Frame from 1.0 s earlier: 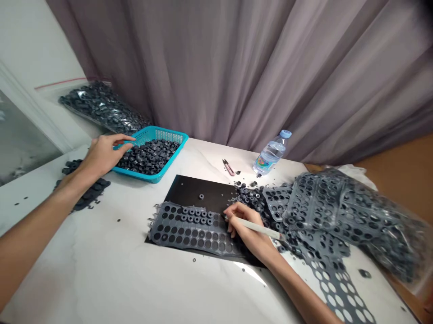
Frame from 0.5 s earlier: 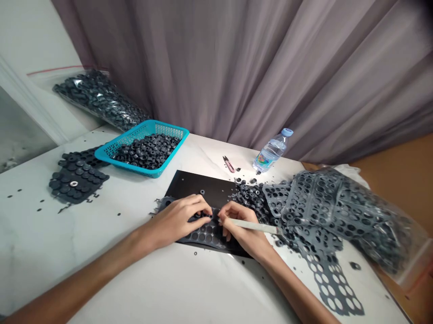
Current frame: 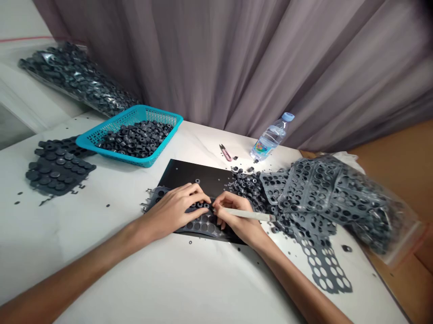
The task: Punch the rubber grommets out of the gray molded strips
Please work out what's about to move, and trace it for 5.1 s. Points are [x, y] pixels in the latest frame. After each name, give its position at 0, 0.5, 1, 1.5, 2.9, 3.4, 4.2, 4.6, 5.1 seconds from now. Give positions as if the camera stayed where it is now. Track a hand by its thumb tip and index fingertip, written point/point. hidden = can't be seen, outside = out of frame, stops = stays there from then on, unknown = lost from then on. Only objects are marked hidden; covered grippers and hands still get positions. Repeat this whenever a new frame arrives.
gray molded rubber strip: [193, 220] [186, 213] [186, 213] [194, 218] [193, 221] [194, 223] [196, 225] [195, 224] [192, 225]
left hand: [206, 207]/[210, 205] [152, 137]/[152, 134] [173, 153]/[174, 151] [209, 192]/[208, 196] [201, 206]/[203, 202] [202, 212]/[201, 201] stops
right hand: [216, 208]/[216, 210] [220, 206]/[219, 204] [217, 202]/[217, 202] [215, 203]/[214, 204] [216, 206]/[216, 205] [219, 209]/[220, 209] [222, 204]/[224, 204] [221, 203]/[222, 205] [218, 201]/[219, 206]

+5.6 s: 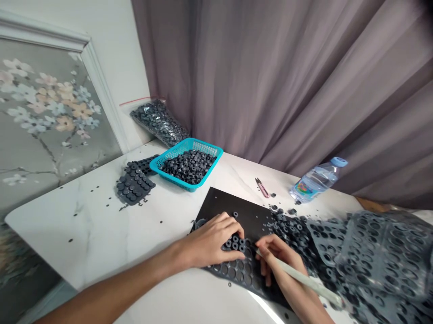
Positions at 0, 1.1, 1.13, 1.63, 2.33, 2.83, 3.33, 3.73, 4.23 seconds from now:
black rubber grommet: [242, 244] hidden hidden [253, 214] [262, 225] [250, 211] hidden hidden hidden
left hand: [247, 261]/[245, 243] [188, 155]/[183, 158] [188, 155]/[184, 158] [255, 205]/[260, 211] [262, 229]/[266, 222] [251, 213]/[255, 207] [190, 154]/[192, 151] [240, 241]/[243, 243] [243, 248]/[247, 245]
right hand: [259, 244]/[258, 250] [260, 243]/[258, 251] [260, 243]/[258, 251] [260, 244]/[259, 250] [262, 248]/[262, 252] [261, 247]/[261, 251] [262, 252]/[262, 252] [257, 256]/[257, 257] [255, 253]/[255, 257]

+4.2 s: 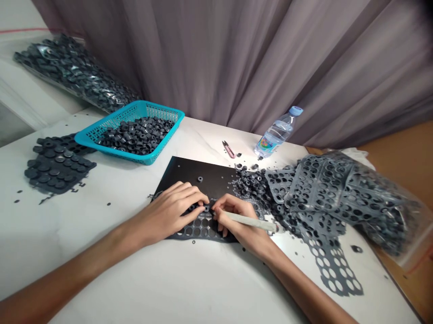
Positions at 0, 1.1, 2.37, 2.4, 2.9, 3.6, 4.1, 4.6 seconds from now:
white pen-shaped craft knife: [248, 221] [265, 206] [264, 214] [266, 216] [250, 212] [246, 212] stops
black rubber grommet: [207, 208] [206, 200] [221, 182] [225, 179] hidden hidden hidden hidden
black rubber grommet: hidden hidden hidden hidden [207, 202] [206, 202] [204, 192] [201, 180]
left hand: [204, 208]/[209, 205] [206, 193]/[212, 196] [222, 181]/[230, 178] [226, 179]/[234, 175] [206, 196]/[211, 198] [209, 204]/[212, 201] [210, 197]/[209, 196] [199, 178]/[201, 180]
right hand: [215, 210]/[216, 213] [237, 187]/[235, 190] [234, 197]/[232, 201] [234, 199]/[231, 204] [218, 202]/[219, 204] [214, 204]/[215, 207] stops

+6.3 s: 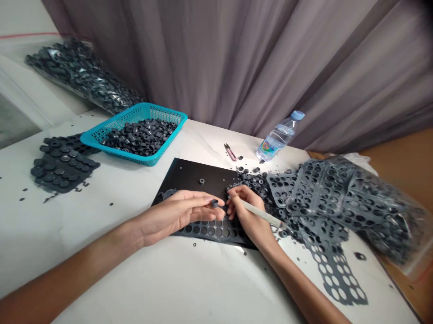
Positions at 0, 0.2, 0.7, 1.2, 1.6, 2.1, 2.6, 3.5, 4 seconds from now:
white pen-shaped craft knife: [257, 212] [257, 212] [256, 212] [252, 216] [250, 215] [246, 218] [254, 215] [254, 214] [255, 234]
gray molded rubber strip: [203, 228] [203, 228] [203, 228] [200, 222] [201, 224] [201, 224] [197, 218] [200, 229] [195, 217]
black rubber grommet: hidden hidden [206, 207] [206, 207] [211, 209] [206, 196] [200, 181] [212, 201] [226, 183]
left hand: [214, 196]/[224, 201] [210, 192]/[220, 197] [161, 128]/[164, 123] [205, 197]/[206, 200] [207, 209]/[211, 206] [210, 208]/[210, 214] [198, 178]/[201, 178] [211, 193]/[220, 201] [230, 178]/[236, 181]
right hand: [231, 190]/[231, 196] [231, 190]/[231, 197] [231, 190]/[230, 196] [221, 209]/[219, 209] [217, 209]/[216, 210] [215, 210]/[215, 215] [221, 203]/[220, 205] [224, 195]/[223, 201] [218, 219]/[217, 223]

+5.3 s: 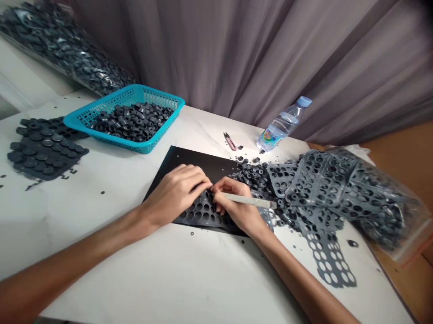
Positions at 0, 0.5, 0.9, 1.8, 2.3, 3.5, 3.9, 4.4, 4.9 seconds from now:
white pen-shaped craft knife: [246, 200] [257, 198] [259, 197] [253, 210] [243, 205] [250, 204] [249, 203] [246, 204] [247, 215]
gray molded rubber strip: [199, 210] [198, 210] [198, 210] [192, 211] [192, 214] [192, 216] [192, 216] [192, 216] [190, 210]
black rubber grommet: hidden [208, 173] [214, 186] hidden hidden hidden hidden hidden hidden
black rubber grommet: hidden hidden hidden hidden [198, 198] [201, 187] [203, 188] [205, 190] hidden
left hand: [211, 180]/[210, 187] [205, 168]/[211, 168] [211, 179]/[218, 183] [241, 170]/[248, 171] [193, 198]/[199, 197] [199, 183]/[206, 179] [199, 181]/[206, 185] [199, 181]/[210, 184] [219, 166]/[226, 169]
right hand: [213, 193]/[214, 195] [228, 177]/[225, 182] [229, 176]/[227, 182] [216, 202]/[214, 205] [209, 196]/[209, 199] [218, 184]/[217, 186] [216, 183]/[216, 187] [215, 185]/[214, 191] [213, 200]/[210, 203]

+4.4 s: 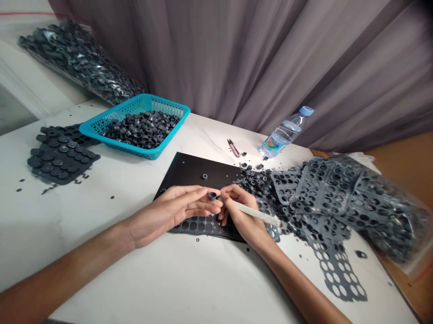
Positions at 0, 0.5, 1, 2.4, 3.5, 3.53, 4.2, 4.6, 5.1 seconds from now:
white pen-shaped craft knife: [252, 212] [253, 222] [248, 206] [253, 207] stops
black rubber grommet: hidden hidden [206, 198] [211, 185] [214, 188] [213, 188] [212, 191] [210, 189] hidden
left hand: [206, 187]/[217, 191] [225, 173]/[231, 176] [203, 196]/[208, 199] [208, 180]/[217, 183] [210, 185]/[216, 186] [210, 185]/[216, 186] [215, 197]/[214, 186] [215, 195]/[213, 184] [138, 108]/[138, 102]
right hand: [220, 192]/[220, 198] [219, 207]/[216, 209] [216, 200]/[217, 200] [225, 189]/[225, 190] stops

